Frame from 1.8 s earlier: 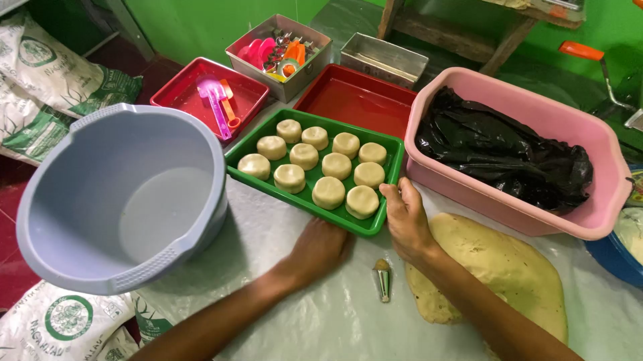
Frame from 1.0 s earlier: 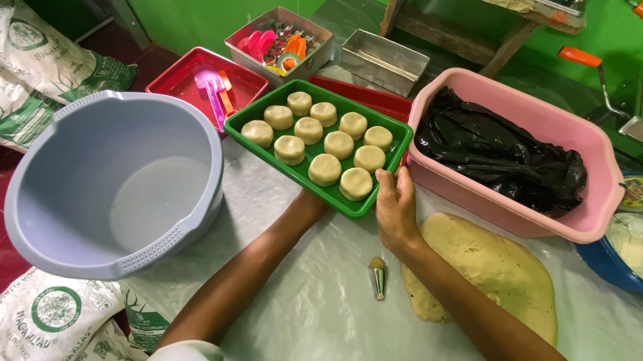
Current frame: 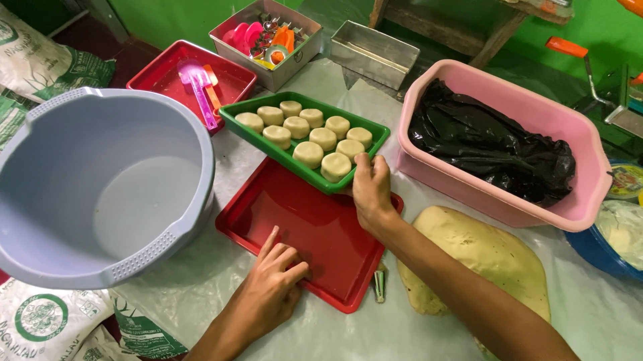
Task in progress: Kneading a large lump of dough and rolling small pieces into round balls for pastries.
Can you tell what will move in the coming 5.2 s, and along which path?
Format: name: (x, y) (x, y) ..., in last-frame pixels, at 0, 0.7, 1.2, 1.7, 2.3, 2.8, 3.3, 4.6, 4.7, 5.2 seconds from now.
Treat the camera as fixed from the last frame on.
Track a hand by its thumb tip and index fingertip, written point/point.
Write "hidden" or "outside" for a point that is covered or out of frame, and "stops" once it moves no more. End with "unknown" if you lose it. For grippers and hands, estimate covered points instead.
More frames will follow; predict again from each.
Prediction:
green tray of dough rounds: (305, 136) (327, 109) (330, 110) (328, 108) (334, 101) (340, 94) (346, 104) stops
empty red tray: (308, 229) (309, 218) (308, 217) (305, 222) (305, 222) (305, 222) (309, 211) (309, 198) stops
large lump of dough: (478, 265) (478, 265) (478, 265) (478, 265) (478, 265) (478, 265) (478, 265) (486, 277) (492, 280) (501, 318)
left hand: (292, 286)/(305, 279) (298, 282)/(305, 271) (289, 283)/(298, 273) (289, 286)/(302, 273) (283, 288)/(299, 280) (283, 287)/(298, 279) (308, 281)/(305, 270) (512, 223)/(474, 236) (514, 220)/(479, 237) (573, 349)/(521, 304)
right hand: (361, 157)/(356, 165) (376, 128)/(377, 141) (368, 131)/(367, 140) (336, 156)/(352, 148) (341, 148)/(350, 154) (351, 144)/(359, 152) (373, 182)/(368, 172) (587, 276)/(567, 282) (602, 275)/(583, 296) (591, 320)/(585, 324)

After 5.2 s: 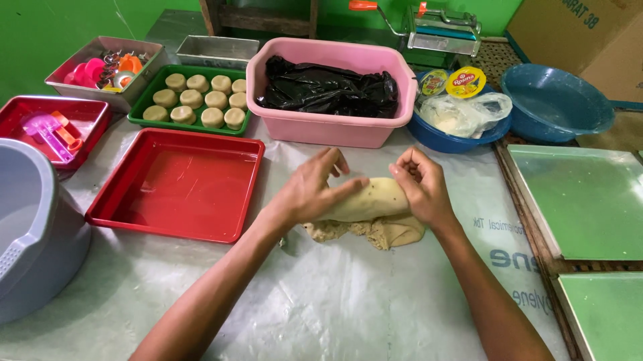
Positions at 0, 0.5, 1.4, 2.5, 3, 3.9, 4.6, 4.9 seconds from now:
large lump of dough: (366, 209) (363, 216) (358, 212) (357, 214) (357, 217) (352, 217) (350, 215) (355, 215)
left hand: (362, 180)/(343, 176) (358, 238)/(353, 199) (360, 236)/(350, 192) (360, 234)/(349, 185) (359, 241)/(351, 188) (366, 195)/(350, 201) stops
right hand: (391, 167)/(395, 174) (382, 200)/(361, 192) (383, 198)/(364, 191) (381, 193)/(362, 186) (381, 200)/(365, 190) (365, 190)/(362, 197) (368, 183)/(377, 199) (396, 204)/(386, 176)

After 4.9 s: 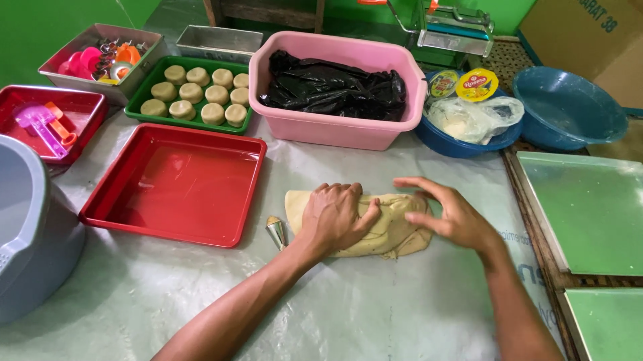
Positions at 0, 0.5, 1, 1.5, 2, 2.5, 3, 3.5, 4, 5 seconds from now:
large lump of dough: (360, 224) (366, 228) (369, 225) (368, 226) (362, 223) (339, 220) (334, 225) (343, 230) (340, 230) (344, 233)
left hand: (375, 202)/(353, 208) (377, 206)/(357, 209) (381, 210)/(372, 184) (417, 183)/(384, 217) (400, 168)/(385, 208) (292, 137)/(313, 154) (269, 133)/(300, 148) (361, 124)/(363, 138) (365, 162)/(352, 174) (368, 175)/(346, 184)
right hand: (406, 217)/(395, 185) (408, 259)/(410, 204) (408, 248)/(419, 208) (411, 216)/(418, 192) (418, 168)/(391, 152) (329, 160)/(326, 157) (279, 176)/(301, 174) (297, 212)/(315, 194) (359, 184)/(348, 181) (359, 229)/(391, 206)

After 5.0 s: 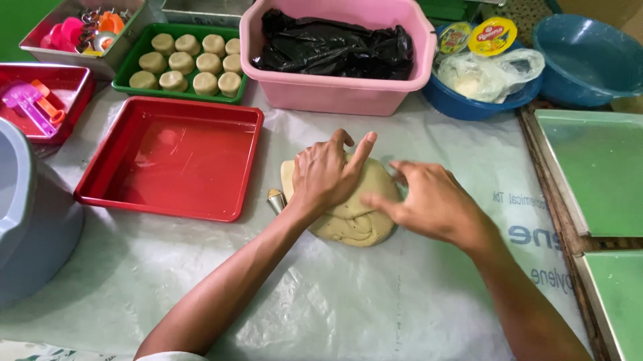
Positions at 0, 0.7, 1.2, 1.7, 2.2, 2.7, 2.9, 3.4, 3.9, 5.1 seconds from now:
large lump of dough: (347, 201) (345, 194) (345, 184) (342, 180) (337, 182) (336, 181) (335, 182) (335, 181) (343, 189) (343, 189)
small dough ball: hidden hidden hidden hidden hidden (422, 169) (421, 167) (457, 146) (435, 149) (349, 135)
left hand: (372, 137)/(349, 150) (375, 253)/(389, 154) (381, 214)/(386, 161) (389, 205)/(389, 133) (389, 184)/(388, 161) (397, 189)/(390, 174) (400, 188)/(391, 176) (402, 198)/(394, 167) (381, 144)/(383, 124) (335, 92)/(377, 90)
right hand: (363, 195)/(396, 172) (370, 225)/(385, 182) (378, 198)/(389, 181) (392, 187)/(393, 148) (390, 150)/(401, 166) (399, 145)/(408, 171) (403, 139)/(409, 164) (460, 131)/(448, 132) (450, 131)/(429, 128) (361, 133)/(335, 121)

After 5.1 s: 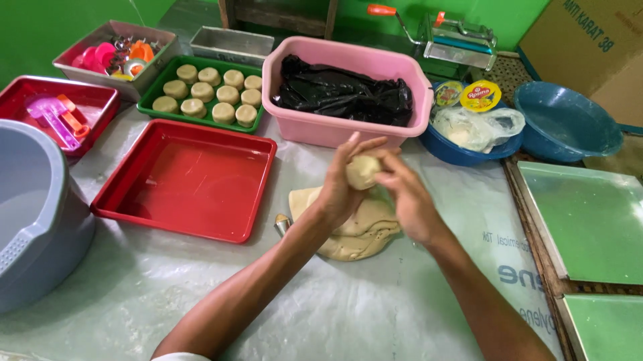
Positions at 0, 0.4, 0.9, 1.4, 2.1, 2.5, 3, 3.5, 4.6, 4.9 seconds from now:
small dough ball: (363, 171) (364, 170) (359, 169) (369, 172) (396, 183) (399, 177) (364, 155) (364, 165) (387, 171) (394, 174)
left hand: (354, 135)/(388, 134) (388, 158)/(398, 156) (375, 141)/(368, 192) (376, 150)/(384, 169) (370, 142)/(415, 165) (355, 140)/(386, 136) (385, 144)/(387, 146) (385, 146)/(385, 172) (337, 128)/(391, 138) (351, 131)/(392, 130)
right hand: (375, 171)/(352, 159) (379, 176)/(384, 136) (402, 162)/(403, 188) (407, 159)/(391, 152) (392, 167)/(385, 164) (389, 147)/(380, 193) (370, 150)/(359, 122) (418, 141)/(396, 125) (371, 152)/(369, 144) (380, 147)/(369, 165)

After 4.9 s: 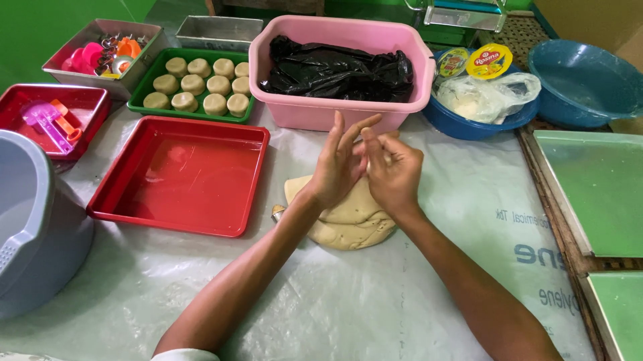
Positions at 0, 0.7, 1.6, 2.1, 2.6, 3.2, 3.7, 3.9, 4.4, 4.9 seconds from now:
small dough ball: (383, 159) (349, 144) (357, 164) (357, 165) (357, 168) (357, 167) (350, 152) (354, 153) (352, 170) (348, 157)
small scrap of dough: hidden hidden hidden hidden (407, 202) (423, 196) (368, 155) hidden hidden hidden
left hand: (333, 117)/(380, 112) (370, 127)/(369, 131) (363, 129)/(374, 164) (370, 134)/(377, 164) (370, 138)/(377, 166) (369, 137)/(375, 164) (370, 138)/(373, 130) (383, 152)/(382, 138) (360, 132)/(372, 168) (369, 131)/(358, 173)
right hand: (365, 131)/(356, 152) (354, 165)/(353, 107) (381, 238)/(406, 210) (385, 229)/(421, 224) (391, 222)/(423, 222) (410, 210)/(433, 218) (373, 165)/(359, 157) (367, 176)/(368, 158) (380, 165)/(380, 140) (374, 150)/(373, 142)

